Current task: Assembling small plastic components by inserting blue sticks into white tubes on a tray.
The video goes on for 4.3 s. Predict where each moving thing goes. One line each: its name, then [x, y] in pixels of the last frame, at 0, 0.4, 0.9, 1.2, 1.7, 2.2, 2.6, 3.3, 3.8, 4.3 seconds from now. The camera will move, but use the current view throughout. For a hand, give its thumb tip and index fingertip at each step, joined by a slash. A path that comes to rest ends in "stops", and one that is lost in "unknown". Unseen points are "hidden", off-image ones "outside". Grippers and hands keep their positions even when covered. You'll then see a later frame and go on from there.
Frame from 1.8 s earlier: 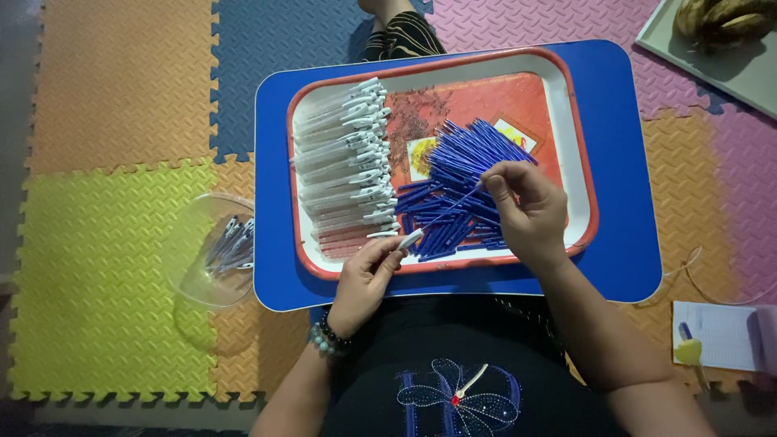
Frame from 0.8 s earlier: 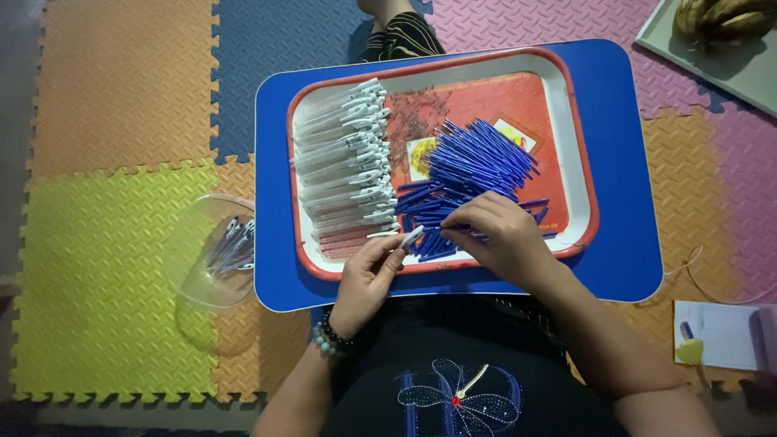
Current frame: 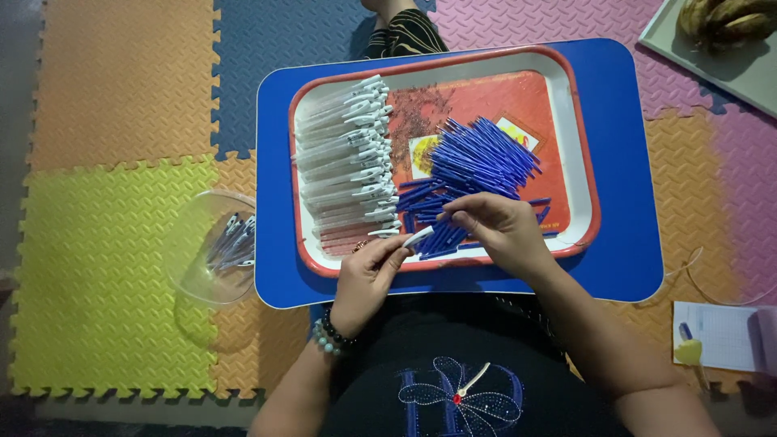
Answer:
clear pen barrel with white clip: [414, 239] [418, 239] [418, 234] [421, 237] [418, 238] [221, 237] hidden hidden hidden hidden
clear pen barrel with white clip: hidden hidden hidden hidden hidden hidden [373, 244] [388, 231] [407, 230] [412, 218]
left hand: [407, 251]/[414, 238] [408, 250]/[415, 240] [399, 249]/[404, 240] [401, 252]/[407, 243] [400, 254]/[409, 250] [211, 255]/[201, 244] [358, 252]/[362, 239] [374, 243]/[380, 232] [391, 244]/[400, 234] [398, 236]/[408, 225]
right hand: [449, 216]/[443, 208] [442, 228]/[438, 221] [447, 222]/[442, 216] [446, 224]/[442, 222] [445, 224]/[439, 223] [420, 163]/[426, 163] [423, 165]/[427, 164] [437, 188]/[437, 180] [430, 202]/[430, 192] [444, 209]/[442, 203]

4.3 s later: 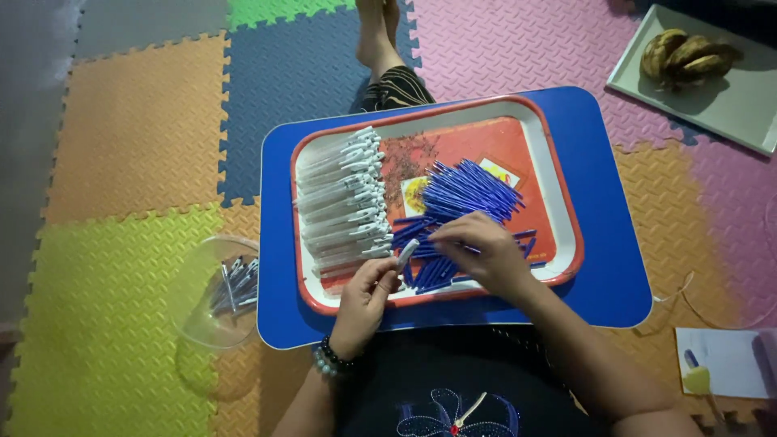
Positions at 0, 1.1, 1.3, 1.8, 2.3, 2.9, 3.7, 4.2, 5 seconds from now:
short blue plastic tube: hidden hidden hidden hidden hidden [460, 223] [419, 230] [426, 232] hidden
right hand: [434, 243]/[432, 238] [490, 200]/[488, 201] [490, 202]/[488, 203] [461, 185]/[459, 187] [515, 228]/[519, 224] [470, 241]/[462, 220] [427, 225]/[420, 200] [435, 218]/[440, 212] [433, 238]/[432, 242]

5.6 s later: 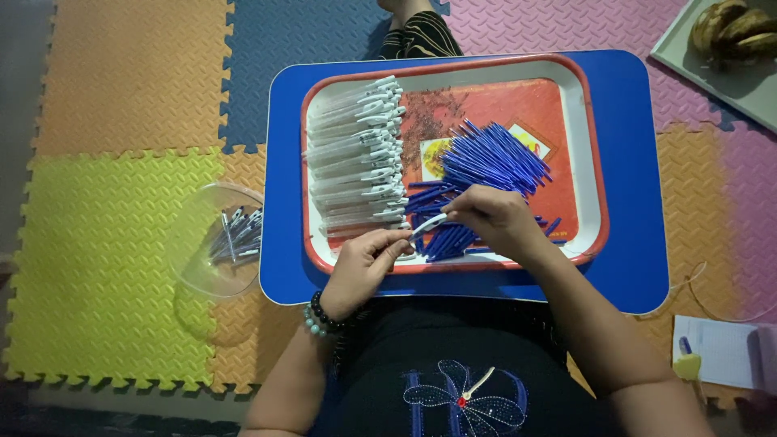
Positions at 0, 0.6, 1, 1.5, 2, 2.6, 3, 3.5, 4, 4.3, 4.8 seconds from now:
clear pen barrel with white clip: [426, 226] [220, 231] hidden hidden hidden hidden hidden hidden hidden hidden hidden
clear pen barrel with white clip: hidden [382, 249] [389, 250] [403, 221] [413, 228] [404, 223] [406, 215] [406, 217] [407, 220] [412, 226] [404, 216]
thin blue ink refill: hidden hidden hidden hidden hidden [498, 168] [505, 161] [465, 200] [466, 201] [469, 203] hidden
left hand: [406, 242]/[416, 233] [226, 227]/[212, 218] [372, 258]/[378, 247] [391, 237]/[399, 231] [401, 243]/[409, 236] [395, 238]/[405, 231] [392, 235]/[401, 224] [392, 234]/[401, 223] [391, 236]/[400, 225] [395, 242]/[404, 229] [393, 236]/[405, 226]
right hand: [451, 212]/[449, 212] [430, 170]/[433, 165] [433, 168]/[439, 165] [440, 202]/[441, 186] [432, 213]/[433, 198] [522, 181]/[523, 171] [538, 168]/[539, 164] [513, 194]/[513, 190] [515, 194]/[513, 189] [514, 188]/[513, 183] [490, 212]/[492, 200]

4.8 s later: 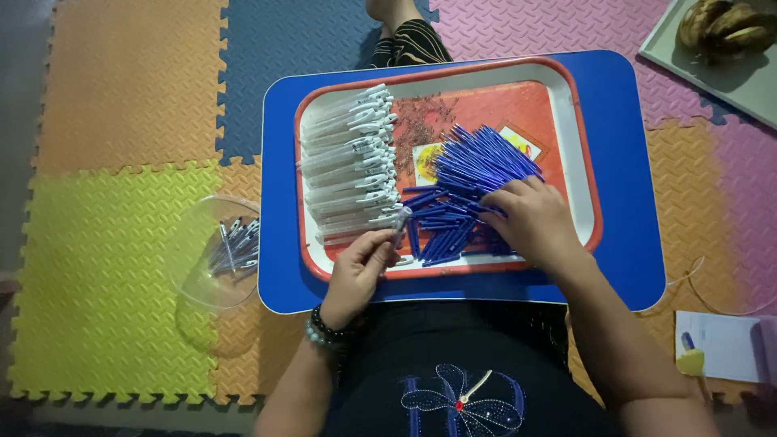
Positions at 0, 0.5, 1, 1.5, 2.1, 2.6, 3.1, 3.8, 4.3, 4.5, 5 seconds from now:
clear pen barrel with white clip: [399, 222] [411, 227] [417, 229] [422, 222] [421, 224] [420, 224] [424, 229] [412, 233] hidden hidden hidden
clear pen barrel with white clip: [401, 260] [401, 260] [401, 260] [401, 260] [401, 260] [401, 260] [401, 260] [401, 260] [401, 260] [401, 260] [408, 244]
left hand: [389, 242]/[400, 232] [396, 246]/[403, 236] [400, 245]/[409, 234] [406, 241]/[413, 231] [405, 241]/[413, 230] [403, 241]/[410, 230] [407, 248]/[413, 238] [390, 251]/[398, 240] [259, 244]/[251, 232] [374, 265]/[378, 257] [403, 254]/[409, 240]
right hand: [485, 215]/[486, 203] [466, 216]/[466, 208] [456, 218]/[454, 212] [450, 216]/[448, 206] [436, 210]/[441, 184] [446, 202]/[445, 182] [454, 210]/[450, 207] [443, 219]/[439, 216] [420, 173]/[424, 175] [423, 176]/[429, 174] [431, 232]/[434, 218]

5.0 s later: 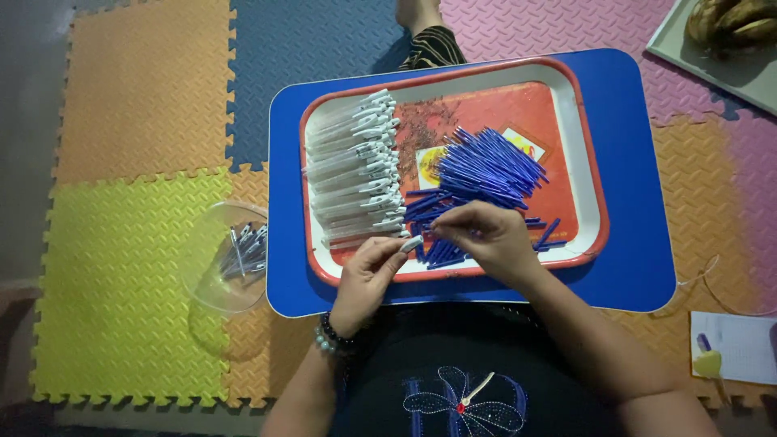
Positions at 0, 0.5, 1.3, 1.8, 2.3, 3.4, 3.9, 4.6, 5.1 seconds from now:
clear pen barrel with white clip: [409, 245] [419, 242] [404, 235] [411, 238] [399, 237] [407, 239] [425, 249] [423, 246] [422, 243]
left hand: [407, 255]/[413, 242] [413, 252]/[419, 239] [399, 244]/[401, 227] [408, 251]/[412, 233] [398, 245]/[399, 226] [403, 248]/[409, 231] [416, 260]/[425, 243] [406, 264]/[412, 251] [407, 264]/[412, 250]
right hand: [433, 233]/[436, 220] [429, 239]/[426, 235] [494, 203]/[490, 204] [498, 197]/[487, 204] [447, 216]/[446, 212] [450, 225]/[448, 219] [441, 236]/[447, 236] [454, 229]/[453, 228] [448, 227]/[451, 232]

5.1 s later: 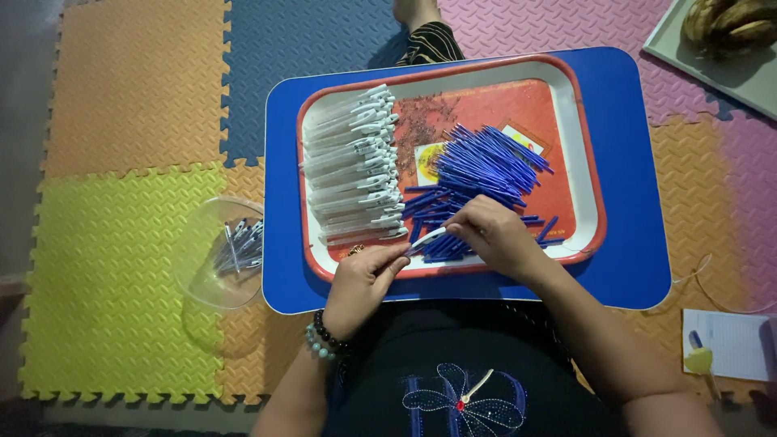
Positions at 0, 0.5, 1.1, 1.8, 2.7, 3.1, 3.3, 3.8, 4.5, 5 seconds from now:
clear pen barrel with white clip: [425, 239] [419, 241] [236, 242] hidden hidden hidden hidden hidden hidden hidden
clear pen barrel with white clip: hidden hidden [377, 236] [389, 239] [416, 221] [412, 218] [398, 221] [407, 218] [414, 223] [407, 218]
thin blue ink refill: hidden hidden hidden hidden hidden hidden hidden [489, 171] [464, 199] hidden
left hand: [406, 261]/[411, 247] [401, 262]/[408, 251] [248, 241]/[239, 228] [377, 247]/[371, 239] [402, 236]/[412, 223] [397, 234]/[408, 223] [392, 233]/[402, 221] [394, 232]/[403, 222] [402, 234]/[410, 222] [392, 232]/[401, 221]
right hand: [448, 224]/[451, 229] [441, 226]/[440, 225] [416, 167]/[418, 169] [409, 169]/[415, 162] [436, 206]/[436, 196] [442, 208]/[436, 204] [497, 179]/[497, 175] [511, 174]/[515, 171] [499, 183]/[500, 181] [459, 211]/[459, 205]

